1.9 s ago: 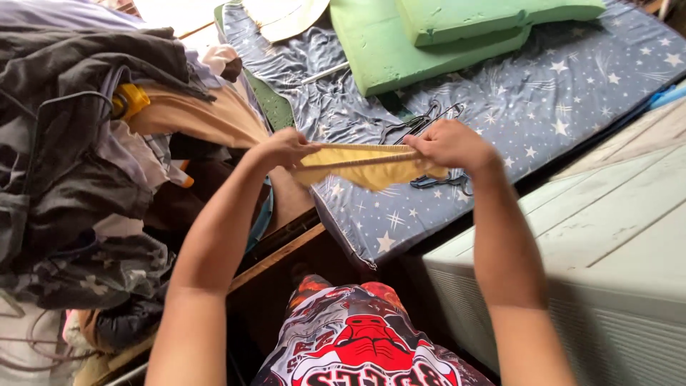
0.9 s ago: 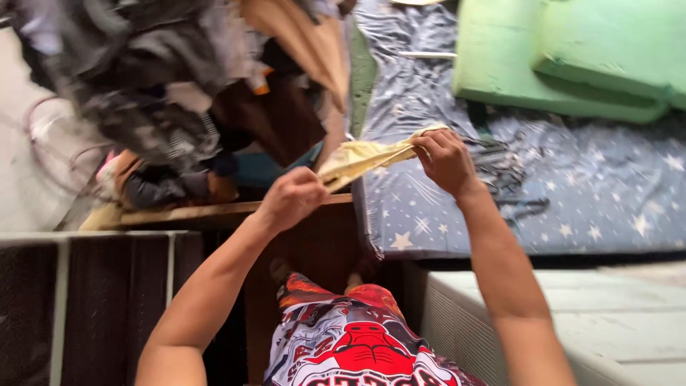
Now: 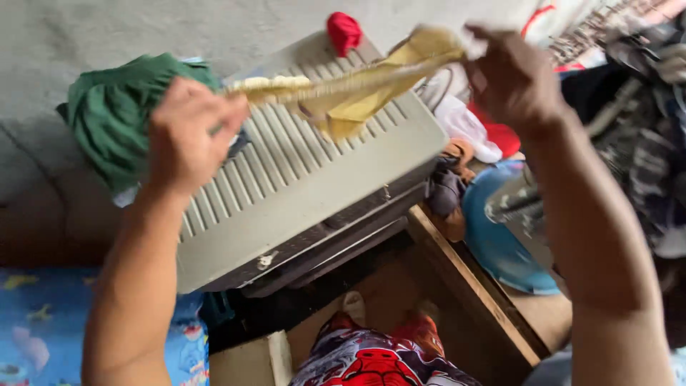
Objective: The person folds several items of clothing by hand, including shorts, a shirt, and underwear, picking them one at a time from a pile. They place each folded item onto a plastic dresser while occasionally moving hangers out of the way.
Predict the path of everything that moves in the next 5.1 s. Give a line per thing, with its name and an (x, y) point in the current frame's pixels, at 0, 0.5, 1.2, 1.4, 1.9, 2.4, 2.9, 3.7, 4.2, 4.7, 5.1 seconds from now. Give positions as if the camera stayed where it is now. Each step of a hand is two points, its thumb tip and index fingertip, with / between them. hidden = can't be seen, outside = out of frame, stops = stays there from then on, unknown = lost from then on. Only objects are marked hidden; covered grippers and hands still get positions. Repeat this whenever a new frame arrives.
pale yellow underwear: (354, 91) (312, 119) (325, 99) (322, 127) (332, 120) (331, 134) (331, 141) (349, 124) (346, 133) (346, 143) (360, 140)
left hand: (246, 109)/(244, 97) (267, 192)/(260, 188) (245, 127)/(248, 122) (250, 146)/(253, 141) (313, 98)/(310, 104) (369, 175)/(365, 168) (308, 145)/(303, 144) (376, 184)/(357, 132) (337, 138)/(347, 142) (335, 155)/(335, 145) (356, 144)/(369, 159)
right hand: (469, 67)/(472, 43) (404, 145)/(389, 127) (382, 73)/(374, 67) (380, 89)/(376, 90) (371, 101)/(376, 96) (356, 90)/(356, 90) (340, 159)/(335, 141) (370, 152)/(366, 144) (369, 142)/(360, 128) (366, 142)/(354, 142) (377, 145)/(387, 131)

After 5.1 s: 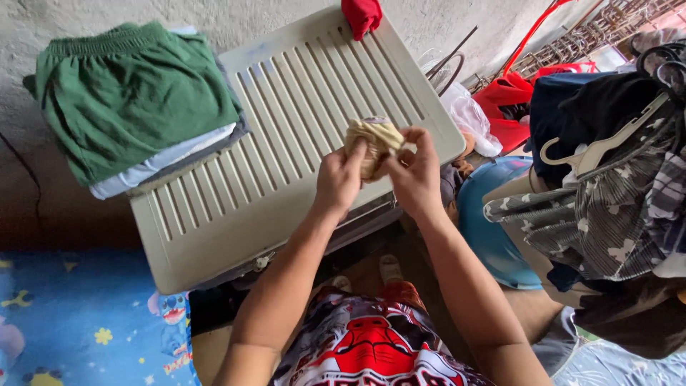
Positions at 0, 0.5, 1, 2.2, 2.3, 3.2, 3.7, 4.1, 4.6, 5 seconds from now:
pale yellow underwear: (373, 145) (441, 119) (510, 89) outside outside outside hidden hidden hidden hidden
left hand: (366, 145)/(377, 160) (396, 106)/(424, 102) (476, 101)/(469, 120) outside outside outside outside outside outside outside
right hand: (388, 149)/(400, 134) (470, 118)/(458, 100) (497, 61)/(483, 83) outside (353, 1)/outside outside outside outside outside outside

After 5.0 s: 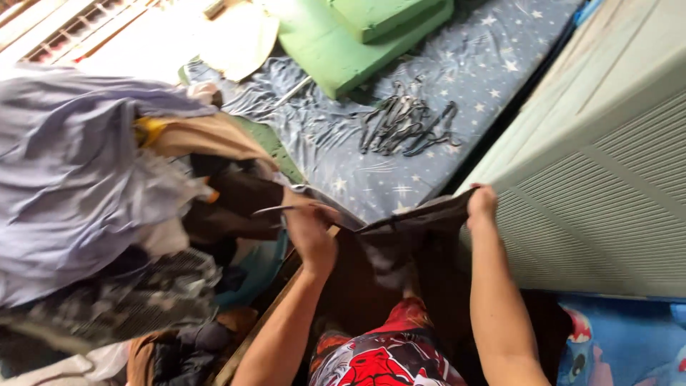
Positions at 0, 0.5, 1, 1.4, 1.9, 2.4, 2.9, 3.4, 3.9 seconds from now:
dark gray garment: (402, 236) (454, 220) (435, 172) (440, 141) (410, 167) (367, 241) (286, 324) (322, 284) (330, 187)
black clothes hanger: (305, 211) (368, 104) (394, 89) hidden hidden hidden hidden hidden hidden
left hand: (314, 209)/(325, 213) (361, 90)/(365, 92) (420, 116)/(409, 92) (440, 131)/(431, 106) (360, 149)/(356, 145) (341, 233)/(347, 233) (244, 286)/(238, 279) (283, 263)/(289, 254) (263, 158)/(268, 169)
right hand: (480, 191)/(470, 182) (435, 197)/(425, 203) (443, 163)/(436, 157) (426, 131)/(431, 131) (380, 152)/(379, 149) (359, 211)/(355, 206) (319, 269)/(281, 281) (337, 234)/(326, 222) (372, 147)/(360, 143)

